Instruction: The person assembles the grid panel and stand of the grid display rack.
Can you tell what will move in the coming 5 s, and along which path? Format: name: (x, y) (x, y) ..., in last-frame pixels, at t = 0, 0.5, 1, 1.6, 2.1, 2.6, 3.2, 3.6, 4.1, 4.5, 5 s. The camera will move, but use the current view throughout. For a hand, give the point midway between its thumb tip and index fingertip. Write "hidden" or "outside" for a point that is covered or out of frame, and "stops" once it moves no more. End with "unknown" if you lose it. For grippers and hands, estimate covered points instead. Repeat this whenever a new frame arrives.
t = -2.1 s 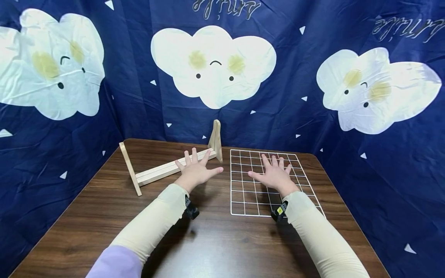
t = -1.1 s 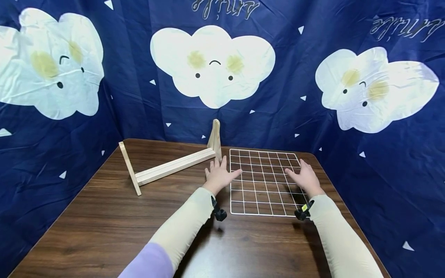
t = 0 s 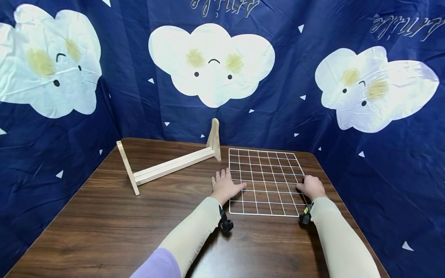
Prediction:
white wire grid panel: (267, 178) (267, 178) (267, 177) (268, 176) (268, 174) (269, 169) (267, 163) (264, 159) (261, 153) (259, 150) (258, 148)
right hand: (297, 187) (296, 187) (296, 186) (296, 184) (298, 181) (300, 174) (300, 168) (297, 163) (294, 156) (292, 152) (292, 150)

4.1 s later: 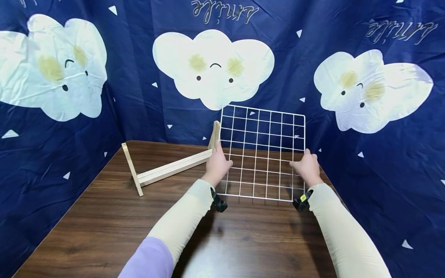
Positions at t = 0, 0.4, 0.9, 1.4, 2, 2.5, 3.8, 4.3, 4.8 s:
white wire grid panel: (261, 154) (260, 151) (259, 149) (258, 148) (256, 147) (255, 147) stops
left hand: (218, 151) (215, 147) (214, 145) (213, 142) (209, 141) (208, 141) stops
right hand: (295, 156) (292, 153) (292, 151) (291, 148) (290, 147) (289, 148) stops

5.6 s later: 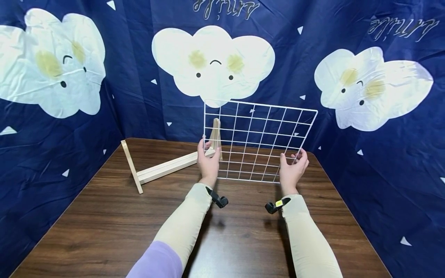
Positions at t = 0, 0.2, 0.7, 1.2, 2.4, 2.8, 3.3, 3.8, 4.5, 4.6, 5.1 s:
left hand: (206, 143) (206, 143) (206, 144) (207, 144) (207, 144) (207, 145) (207, 145) (206, 145) (202, 136) (200, 134) (183, 124)
right hand: (287, 151) (287, 151) (285, 150) (269, 149) (248, 143) stops

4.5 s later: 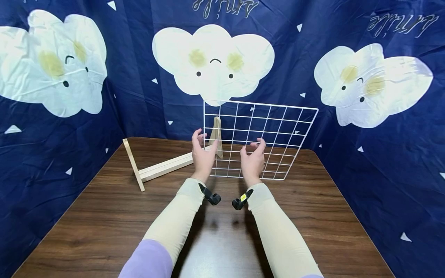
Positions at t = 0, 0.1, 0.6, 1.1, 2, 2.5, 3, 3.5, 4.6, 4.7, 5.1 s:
left hand: (202, 134) (200, 132) (184, 122) (157, 112) (119, 118) (121, 129) (119, 135) (119, 134) (123, 134) (124, 134) (128, 134)

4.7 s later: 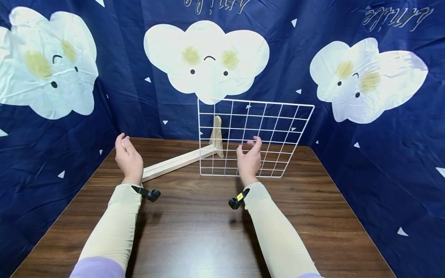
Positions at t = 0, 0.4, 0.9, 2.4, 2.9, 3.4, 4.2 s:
wooden rack stand: (177, 162) (181, 162) (184, 161) (196, 160) (200, 161) (203, 160) (207, 161)
left hand: (117, 135) (122, 135) (126, 134) (142, 132) (147, 131) (151, 131) (157, 131)

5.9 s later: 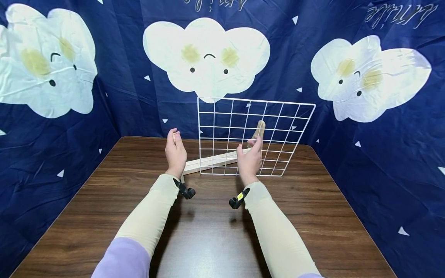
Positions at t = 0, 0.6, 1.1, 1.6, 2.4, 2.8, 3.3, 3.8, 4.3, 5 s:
wooden rack stand: (218, 160) (221, 160) (220, 160) (220, 160) (223, 161) (224, 161) (225, 162) stops
left hand: (170, 131) (173, 130) (173, 130) (173, 130) (176, 130) (177, 131) (178, 131) stops

